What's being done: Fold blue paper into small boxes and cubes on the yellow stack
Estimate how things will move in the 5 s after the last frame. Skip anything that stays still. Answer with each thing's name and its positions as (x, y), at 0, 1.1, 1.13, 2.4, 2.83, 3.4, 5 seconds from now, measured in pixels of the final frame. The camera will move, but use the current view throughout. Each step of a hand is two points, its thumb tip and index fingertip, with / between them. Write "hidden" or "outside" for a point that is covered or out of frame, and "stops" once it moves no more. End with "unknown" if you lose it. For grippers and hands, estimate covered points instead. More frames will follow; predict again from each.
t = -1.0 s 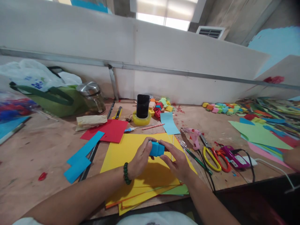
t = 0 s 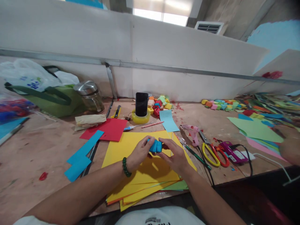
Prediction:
blue folded paper box: (156, 146) (153, 148) (153, 148) (154, 146) (137, 132) (139, 132) (144, 136)
pink hot glue gun: (192, 133) (192, 133) (192, 133) (192, 133) (192, 133) (192, 133) (203, 137)
left hand: (152, 135)/(151, 141) (149, 132)/(152, 140) (147, 132)/(152, 140) (156, 140)/(151, 138) (136, 132)/(133, 126) (138, 125)/(137, 130) (136, 123)/(138, 135)
right hand: (154, 150)/(153, 138) (153, 155)/(152, 144) (153, 155)/(152, 144) (147, 165)/(146, 169) unknown

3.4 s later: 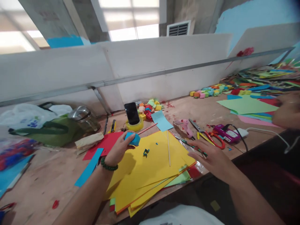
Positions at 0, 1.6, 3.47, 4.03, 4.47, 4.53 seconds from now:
blue folded paper box: (133, 139) (139, 140) (142, 143) (139, 142) (132, 136) (132, 137)
pink hot glue gun: (185, 126) (189, 127) (174, 151) (192, 116) (182, 123) (180, 125)
left hand: (130, 133)/(131, 137) (130, 131)/(134, 141) (133, 132)/(140, 141) (130, 131)/(135, 137) (121, 128)/(127, 134) (121, 128)/(127, 135)
right hand: (185, 148)/(181, 143) (176, 133)/(175, 130) (164, 160)/(164, 155) (181, 119)/(188, 125) unknown

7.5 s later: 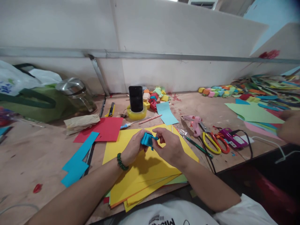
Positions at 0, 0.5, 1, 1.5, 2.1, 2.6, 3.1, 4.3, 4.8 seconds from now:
blue folded paper box: (147, 140) (147, 139) (146, 139) (147, 140) (147, 140) (145, 139) (149, 140) (168, 85) (170, 89)
small dark blue folded paper piece: (153, 142) (153, 141) (153, 142) (152, 143) (152, 143) (150, 146) (159, 145) hidden hidden
left hand: (140, 127)/(146, 134) (140, 127)/(146, 133) (141, 126)/(146, 132) (141, 127)/(147, 132) (141, 127)/(146, 132) (147, 133)/(143, 129) (134, 127)/(137, 125) (147, 140)/(148, 135) (148, 140)/(150, 137)
right hand: (152, 137)/(148, 132) (150, 138)/(148, 124) (148, 138)/(148, 124) (150, 139)/(148, 125) (147, 139)/(147, 124) (148, 142)/(145, 128) (153, 145)/(145, 128) (163, 82)/(166, 81) unknown

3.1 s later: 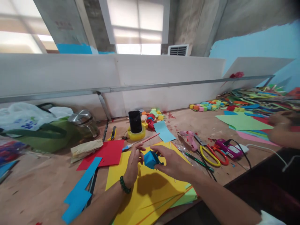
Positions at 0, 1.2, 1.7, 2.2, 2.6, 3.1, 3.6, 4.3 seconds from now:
blue folded paper box: (151, 159) (162, 105) (164, 109) (167, 112) stops
yellow paper sheet: (144, 175) (144, 175) (144, 175) (144, 175) (144, 175) (149, 173) (150, 171) (157, 177)
thin wooden stick: hidden (173, 163) (173, 163) (173, 163) (173, 163) (178, 154) (182, 152) (182, 152)
left hand: (135, 147)/(138, 145) (149, 159)/(149, 155) (149, 159)/(151, 156) (155, 177)/(159, 178) (137, 189)/(133, 176) (139, 205)/(142, 185) (126, 206)/(137, 200) (142, 208)/(149, 205)
right hand: (155, 164)/(145, 147) (157, 104)/(159, 103) unknown

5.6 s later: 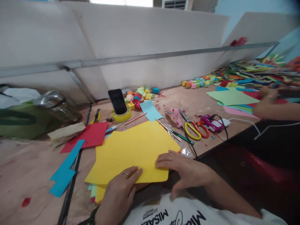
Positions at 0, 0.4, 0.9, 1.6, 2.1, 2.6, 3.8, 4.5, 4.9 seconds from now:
yellow paper sheet: (131, 157) (133, 162) (137, 161) (130, 160) (130, 158) (122, 139) (125, 141) stops
left hand: (126, 179)/(137, 170) (123, 188)/(137, 179) (114, 185)/(117, 192) (110, 184)/(101, 200) (107, 181)/(104, 193) unknown
right hand: (163, 183)/(152, 165) (161, 174)/(160, 185) (160, 155)/(165, 160) (149, 151)/(153, 148) (138, 142)/(140, 133) (136, 131)/(137, 127) (137, 124)/(141, 127) (137, 123)/(141, 125) (139, 122)/(143, 126)

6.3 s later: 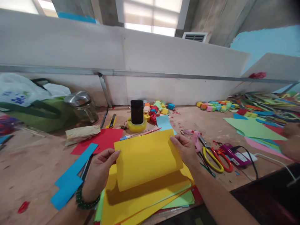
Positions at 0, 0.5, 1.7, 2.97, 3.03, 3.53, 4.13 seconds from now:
left hand: (115, 151)/(112, 155) (116, 151)/(114, 156) (113, 151)/(112, 157) (119, 157)/(124, 154) (120, 159)/(125, 160) (143, 169)/(140, 161) (133, 172)/(143, 175)
right hand: (166, 136)/(168, 143) (166, 138)/(167, 142) (166, 137)/(168, 143) (157, 148)/(160, 150) (157, 148)/(160, 150) (157, 148)/(158, 139) (156, 177)/(147, 180)

